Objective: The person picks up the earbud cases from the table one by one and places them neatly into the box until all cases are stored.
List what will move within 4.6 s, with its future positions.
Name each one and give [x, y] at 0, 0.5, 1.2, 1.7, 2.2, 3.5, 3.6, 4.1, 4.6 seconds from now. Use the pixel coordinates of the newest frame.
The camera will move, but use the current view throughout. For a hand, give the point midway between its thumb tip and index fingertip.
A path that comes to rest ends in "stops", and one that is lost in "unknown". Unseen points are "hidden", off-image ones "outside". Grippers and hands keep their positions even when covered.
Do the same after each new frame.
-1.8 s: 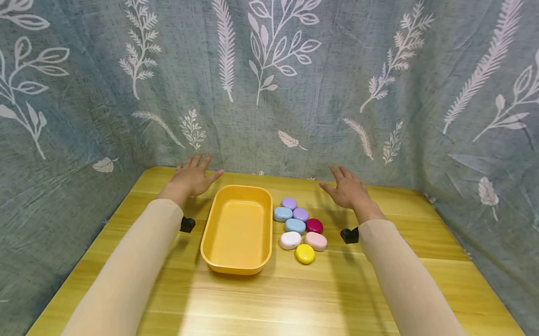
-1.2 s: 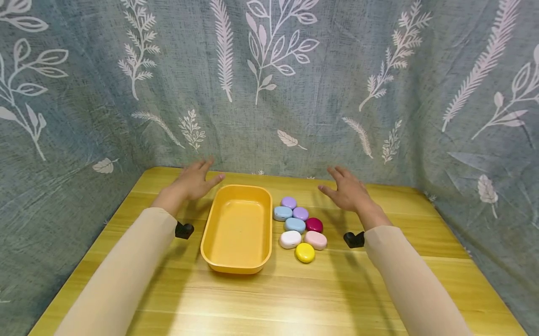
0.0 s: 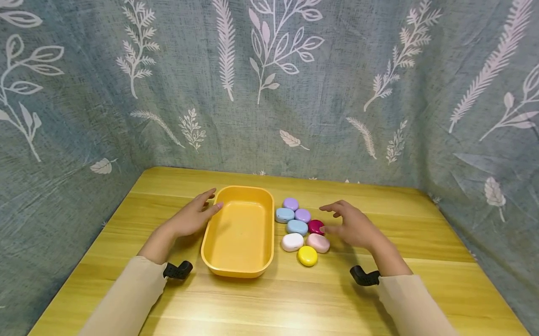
pink earbud case: [318, 243] [318, 243] [318, 243] [318, 243] [319, 243] [320, 233] [320, 232] [311, 227] [304, 224]
right hand: [325, 216] [323, 227] [322, 238] [317, 242] [317, 242] [322, 232] [322, 231] [314, 225] [308, 222]

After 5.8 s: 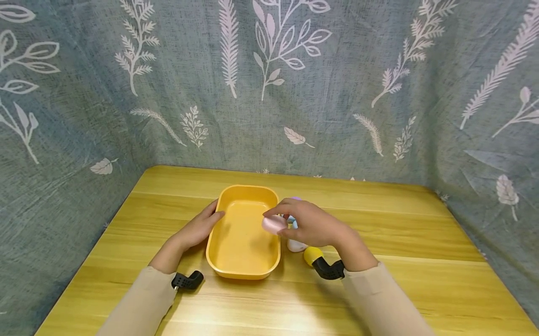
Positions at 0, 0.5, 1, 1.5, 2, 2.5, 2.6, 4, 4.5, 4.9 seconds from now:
pink earbud case: [275, 224] [268, 229] [264, 233] [262, 238] [260, 244] [258, 249] [258, 249] [257, 254] stops
right hand: [277, 223] [271, 227] [266, 230] [264, 236] [260, 243] [262, 248] [262, 248] [262, 253] [261, 253] [258, 245]

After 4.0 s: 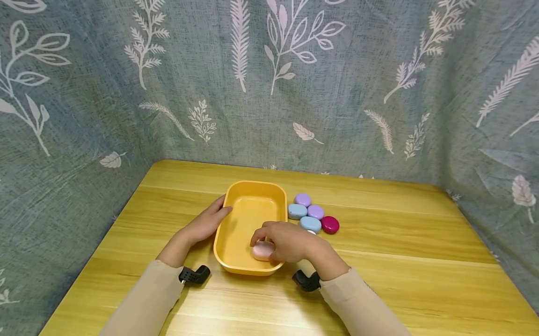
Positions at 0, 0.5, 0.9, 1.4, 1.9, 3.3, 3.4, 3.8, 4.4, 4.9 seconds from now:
right hand: [270, 250] [268, 250] [266, 242] [275, 233] [285, 223] [315, 223] stops

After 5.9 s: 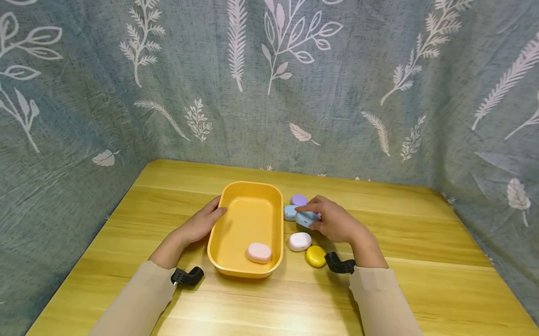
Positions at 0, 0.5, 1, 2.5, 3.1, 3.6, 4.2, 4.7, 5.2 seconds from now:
light blue earbud case: [307, 218] [304, 215] [298, 210] [274, 213] [269, 215] [265, 221] [262, 228] [262, 232] [262, 233]
right hand: [308, 217] [305, 211] [302, 207] [278, 213] [271, 212] [267, 219] [264, 226] [264, 231] [264, 231]

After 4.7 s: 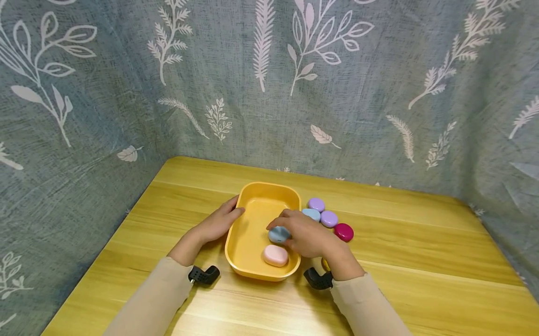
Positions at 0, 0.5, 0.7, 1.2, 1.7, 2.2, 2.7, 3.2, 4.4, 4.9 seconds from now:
right hand: [282, 233] [282, 234] [282, 234] [281, 235] [283, 235] [281, 232] [285, 220] [296, 206] [312, 210] [310, 213]

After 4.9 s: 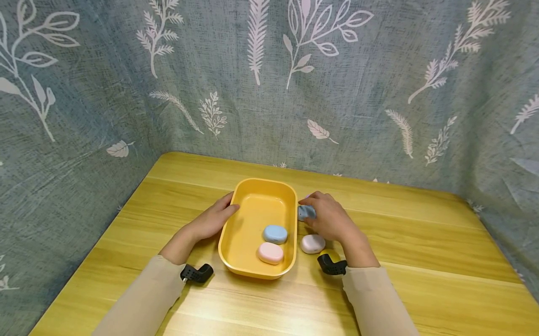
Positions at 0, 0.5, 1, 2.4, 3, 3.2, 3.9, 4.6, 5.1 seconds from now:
light blue earbud case: [307, 213] [306, 214] [306, 214] [307, 207] [309, 202] [308, 201] [305, 194] [296, 194] [293, 197]
right hand: [306, 210] [306, 212] [306, 213] [308, 205] [310, 200] [310, 198] [307, 192] [298, 191] [294, 195]

